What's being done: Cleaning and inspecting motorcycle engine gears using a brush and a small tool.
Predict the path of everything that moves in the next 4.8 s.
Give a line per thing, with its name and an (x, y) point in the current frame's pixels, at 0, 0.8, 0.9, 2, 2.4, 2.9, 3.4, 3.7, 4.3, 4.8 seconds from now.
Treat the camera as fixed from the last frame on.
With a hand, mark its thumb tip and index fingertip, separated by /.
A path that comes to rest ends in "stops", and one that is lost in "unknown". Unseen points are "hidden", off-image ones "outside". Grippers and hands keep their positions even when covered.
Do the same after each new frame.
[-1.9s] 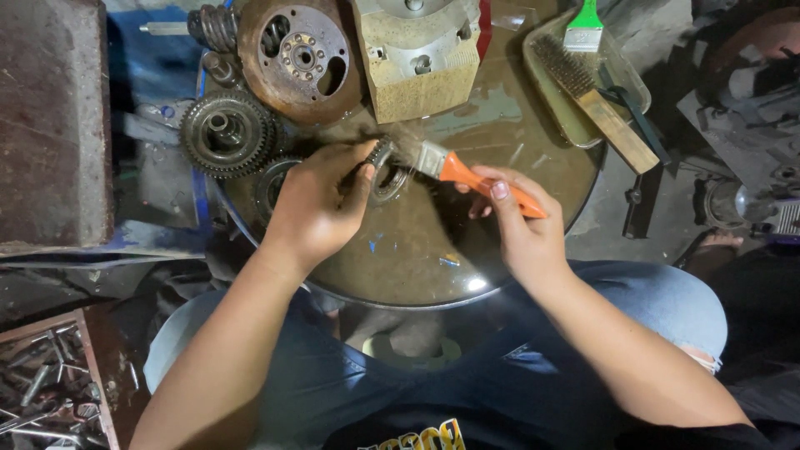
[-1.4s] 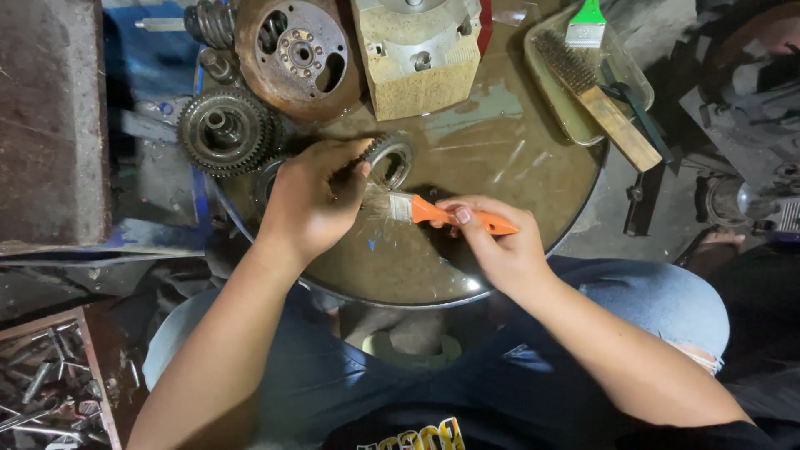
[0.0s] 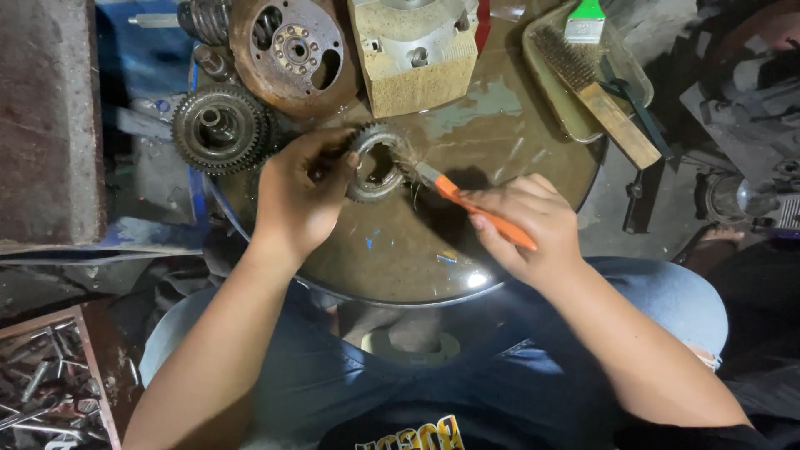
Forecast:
small steel ring gear: (374, 162) (383, 166) (385, 167) (392, 172) (394, 172) (389, 170) stops
orange-handled paintbrush: (460, 199) (599, 97) (612, 99) (580, 130) stops
small black cleaning brush: (642, 117) hidden hidden (635, 100) (640, 94) (608, 98) (468, 187) (444, 197) stops
left hand: (353, 154)/(351, 133) (364, 163)/(370, 144) (363, 165)/(370, 145) (376, 175)/(385, 154) (378, 175)/(387, 156) (375, 173)/(377, 154) (373, 176)/(379, 161) (391, 179)/(390, 157) (395, 178)/(386, 154) (385, 175)/(382, 156)
right hand: (473, 216)/(463, 202) (619, 107)/(600, 98) (629, 101)/(613, 97) (658, 112)/(644, 97) (668, 112)/(658, 95) (617, 119)/(612, 104) (474, 188)/(478, 184) (450, 199)/(454, 196) (455, 194)/(458, 189) (455, 198)/(444, 186)

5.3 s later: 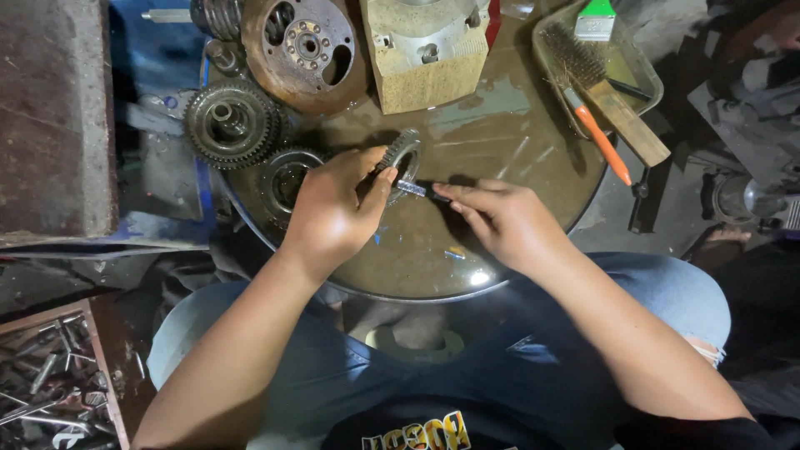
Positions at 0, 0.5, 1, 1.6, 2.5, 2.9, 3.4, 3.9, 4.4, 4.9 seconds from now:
small black cleaning brush: (444, 198) (442, 185) (446, 194) (436, 201) (440, 195) (447, 191) (453, 183) (455, 181) (439, 197) (454, 176)
left hand: (392, 169)/(390, 154) (397, 169)/(391, 151) (397, 175)/(393, 155) (391, 164)/(383, 147) (394, 169)/(377, 188) (397, 174)/(391, 164) (397, 173)/(390, 152) (386, 162)/(393, 143) (402, 172)/(410, 148) (395, 172)/(402, 146)
right hand: (449, 204)/(433, 191) (461, 201)/(442, 184) (449, 199)/(434, 189) (446, 208)/(431, 197) (451, 208)/(438, 202) (461, 206)/(445, 190) (471, 200)/(458, 180) (469, 192)/(465, 181) (458, 203)/(449, 196) (470, 184)/(466, 177)

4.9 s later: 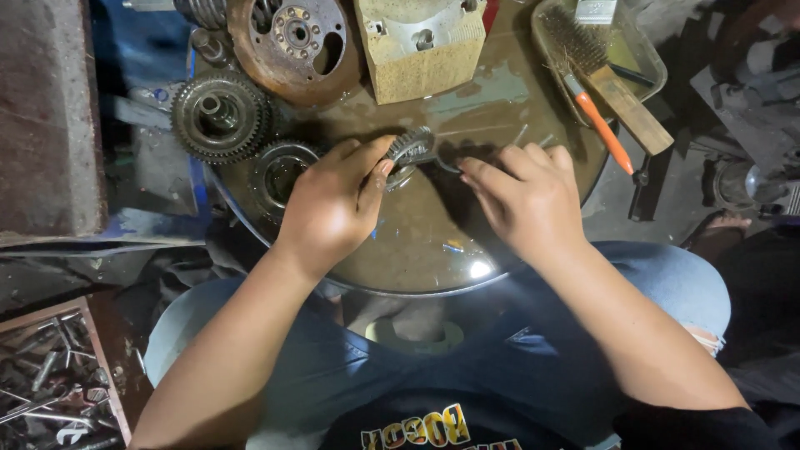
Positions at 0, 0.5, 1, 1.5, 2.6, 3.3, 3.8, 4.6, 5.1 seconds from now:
small black cleaning brush: (451, 167) (461, 161) (460, 163) (471, 154) (447, 177) (455, 166) (454, 170) (451, 167) (489, 134)
right hand: (467, 176)/(463, 169) (474, 172)/(473, 165) (473, 173)/(475, 166) (485, 164)/(490, 158) (459, 180)/(464, 178) (466, 176)/(468, 169) (466, 177)/(466, 171) (465, 175)/(466, 170) (499, 146)/(504, 141)

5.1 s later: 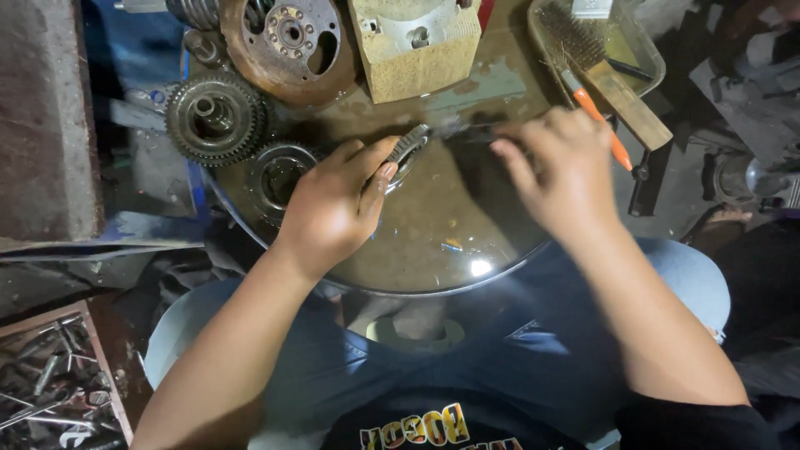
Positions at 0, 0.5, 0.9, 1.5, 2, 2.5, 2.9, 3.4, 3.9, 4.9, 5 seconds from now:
small black cleaning brush: (488, 132) (669, 74) (661, 83) (650, 97) (641, 107) stops
small black cleaning brush: (630, 70) (630, 70) (630, 70) (630, 60) (649, 37) (658, 39) (666, 26) (616, 39) (586, 59) (443, 152) (430, 170)
left hand: (392, 163)/(400, 140) (379, 161)/(392, 134) (377, 166)/(389, 137) (373, 159)/(382, 131) (373, 157)/(382, 131) (374, 157)/(381, 130) (374, 158)/(381, 130) (376, 158)/(381, 130) (378, 158)/(383, 135) (377, 151)/(371, 136) (376, 150)/(372, 136)
right hand: (498, 144)/(503, 139) (695, 76)/(684, 58) (655, 69)/(644, 48) (628, 68)/(628, 51) (662, 43)/(674, 42) (686, 39)/(674, 39) (712, 25)/(678, 25) (631, 52)/(630, 39) (606, 74)/(611, 72) (460, 152)/(470, 149) (442, 169)/(456, 164)

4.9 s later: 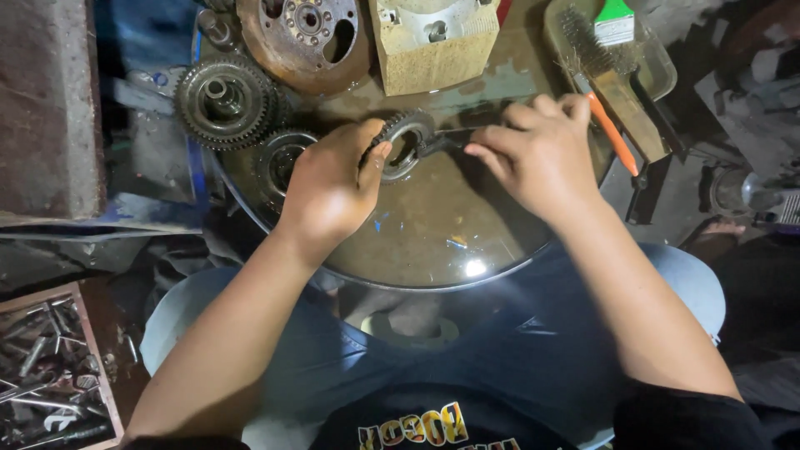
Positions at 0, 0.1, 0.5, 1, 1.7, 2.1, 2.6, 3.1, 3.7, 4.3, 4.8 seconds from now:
small steel ring gear: (400, 145) (401, 144) (405, 147) (405, 142) (413, 125) (415, 123) (408, 118) (405, 112) (394, 102) (404, 108) (407, 116)
small black cleaning brush: (462, 144) (446, 161) (440, 170) (458, 150) (453, 156) (453, 156) (480, 124) (456, 146) (489, 117) (484, 131) (528, 93)
left hand: (387, 144)/(381, 128) (386, 142)/(382, 128) (391, 144)/(385, 133) (385, 138)/(384, 127) (381, 129)/(386, 113) (381, 130)/(389, 111) (370, 125)/(369, 108) (370, 119)/(363, 99) (353, 112)/(352, 93) (366, 121)/(364, 98) (385, 125)/(382, 108)
right hand: (469, 149)/(478, 146) (451, 165)/(463, 161) (442, 174)/(452, 169) (458, 156)/(471, 151) (453, 164)/(466, 159) (453, 162)/(463, 158) (480, 136)/(491, 133) (457, 161)/(463, 159) (496, 130)/(501, 129) (476, 151)/(488, 148) (546, 113)/(543, 106)

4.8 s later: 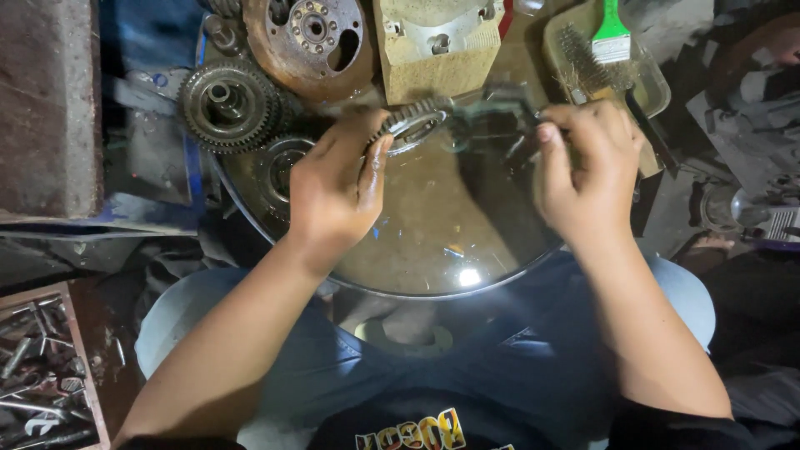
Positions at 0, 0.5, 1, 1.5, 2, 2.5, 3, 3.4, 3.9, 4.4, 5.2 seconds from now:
small steel ring gear: (410, 126) (425, 142) (420, 142) (418, 144) (416, 148) (428, 153) (443, 153) (448, 197) (448, 200) (399, 172) (402, 176)
small black cleaning brush: (528, 108) (470, 140) (486, 119) (501, 99) (466, 121) (483, 124) (510, 126) (480, 209) (484, 204) (472, 163) (465, 174)
left hand: (388, 134)/(385, 118) (404, 146)/(413, 133) (399, 145)/(409, 131) (392, 142)/(401, 126) (392, 141)/(399, 127) (404, 147)/(409, 130) (409, 150)/(407, 130) (417, 161)/(445, 166) (429, 192)/(466, 185) (380, 132)/(423, 122) (390, 152)/(426, 129)
right hand: (545, 127)/(542, 120) (484, 166)/(474, 153) (493, 159)/(487, 134) (507, 141)/(502, 115) (485, 162)/(473, 134) (467, 167)/(475, 137) (476, 161)/(493, 164) (476, 206)/(473, 190) (450, 214)/(470, 208) (487, 176)/(482, 171) (465, 182)/(480, 179)

